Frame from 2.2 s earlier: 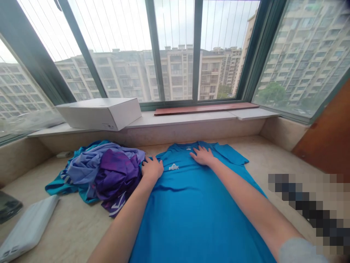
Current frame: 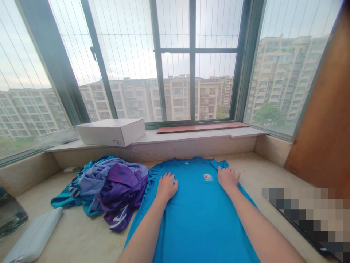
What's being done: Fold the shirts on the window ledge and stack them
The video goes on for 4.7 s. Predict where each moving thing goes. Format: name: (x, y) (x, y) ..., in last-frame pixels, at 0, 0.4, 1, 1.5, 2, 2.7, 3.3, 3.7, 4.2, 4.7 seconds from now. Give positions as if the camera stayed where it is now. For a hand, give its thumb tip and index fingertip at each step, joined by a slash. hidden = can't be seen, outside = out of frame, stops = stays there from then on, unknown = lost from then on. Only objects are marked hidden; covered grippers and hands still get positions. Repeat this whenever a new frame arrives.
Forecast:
blue T-shirt with white print: (191, 213) (189, 213) (191, 214) (190, 214) (190, 215) (189, 216) (190, 217) (192, 218) (193, 223) (196, 231)
left hand: (177, 180)/(174, 174) (176, 181)/(174, 175) (177, 180)/(174, 175) (177, 180)/(174, 175) (177, 180)/(174, 175) (150, 177)/(149, 177) (170, 172)/(170, 175) (171, 177)/(172, 171) (178, 166)/(176, 163) (181, 166)/(180, 161)
right hand: (220, 167)/(221, 172) (202, 165)/(201, 166) (199, 180)/(197, 173) (199, 166)/(196, 168) (196, 177)/(197, 171) (194, 179)/(195, 171) (194, 179)/(195, 171) unknown

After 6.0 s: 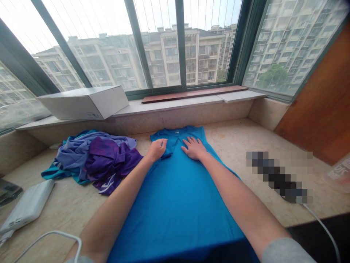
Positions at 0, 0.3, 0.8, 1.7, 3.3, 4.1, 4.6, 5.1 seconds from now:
blue T-shirt with white print: (179, 186) (176, 184) (177, 185) (177, 185) (185, 194) (185, 184) (183, 171) (181, 165)
left hand: (167, 141)/(168, 141) (163, 140)/(160, 138) (171, 141)/(166, 135) unknown

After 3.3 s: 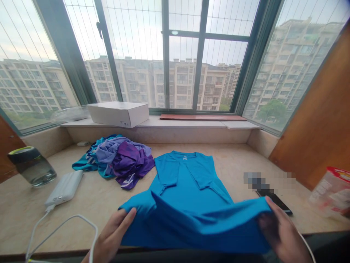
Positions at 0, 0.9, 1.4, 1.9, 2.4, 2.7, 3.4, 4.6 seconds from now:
blue T-shirt with white print: (189, 203) (188, 196) (187, 183) (186, 177) (186, 177) (190, 167) (184, 188) (190, 174)
left hand: (134, 210)/(136, 216) (147, 179)/(149, 178) (154, 147)/(151, 146) (160, 176)/(163, 169) (149, 196)/(156, 192) (147, 169)/(150, 168) (149, 153)/(150, 149) (166, 181)/(166, 185)
right hand: (263, 207)/(257, 205) (226, 174)/(222, 173) (222, 150)/(220, 150) (217, 177)/(212, 172) (226, 193)/(220, 192) (235, 168)/(232, 166) (209, 143)/(209, 140) (201, 203)/(198, 190)

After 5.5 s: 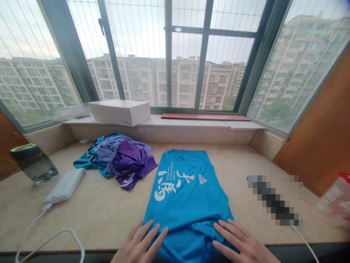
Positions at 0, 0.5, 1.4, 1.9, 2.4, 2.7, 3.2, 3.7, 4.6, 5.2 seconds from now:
blue T-shirt with white print: (187, 196) (186, 194) (186, 164) (185, 170) (190, 173) (194, 175) (189, 188) (188, 187) (190, 191) (191, 196)
right hand: (228, 252)/(213, 244) (233, 226)/(221, 224) (205, 151)/(205, 145) (203, 166)/(198, 162) (200, 167)/(198, 160) (185, 183)/(183, 172) (177, 201)/(174, 188) (179, 233)/(169, 214) (180, 239)/(183, 238) (188, 201)/(182, 192)

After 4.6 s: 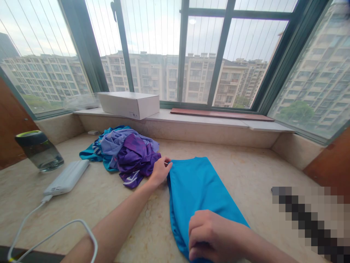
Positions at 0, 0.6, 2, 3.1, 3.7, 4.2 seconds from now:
blue T-shirt with white print: (201, 199) (202, 204) (202, 215) (200, 196) (192, 188) (190, 175)
left hand: (170, 164)/(171, 162) (181, 179)/(185, 174) (182, 176)/(182, 169) (190, 186)/(194, 176) (187, 184)/(192, 177) (193, 207)/(201, 195)
right hand: outside/(193, 261) (200, 213)/(192, 199) (205, 168)/(203, 171) (202, 168)/(200, 162) (210, 235)/(198, 212) (203, 182)/(200, 183)

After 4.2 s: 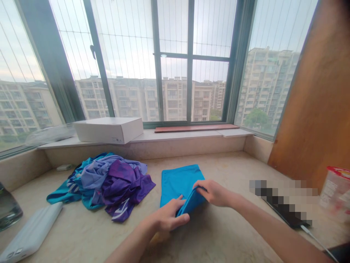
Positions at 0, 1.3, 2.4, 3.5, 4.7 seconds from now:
blue T-shirt with white print: (183, 190) (191, 206) (190, 208) (192, 209) (194, 212)
left hand: (191, 219)/(196, 208) (177, 192)/(180, 184) (179, 196)/(179, 189) (180, 191)/(171, 172) (183, 189)/(173, 170)
right hand: (196, 193)/(194, 195) (202, 179)/(199, 174) (204, 178)/(206, 182) (202, 180)/(202, 179) (199, 178)/(202, 181)

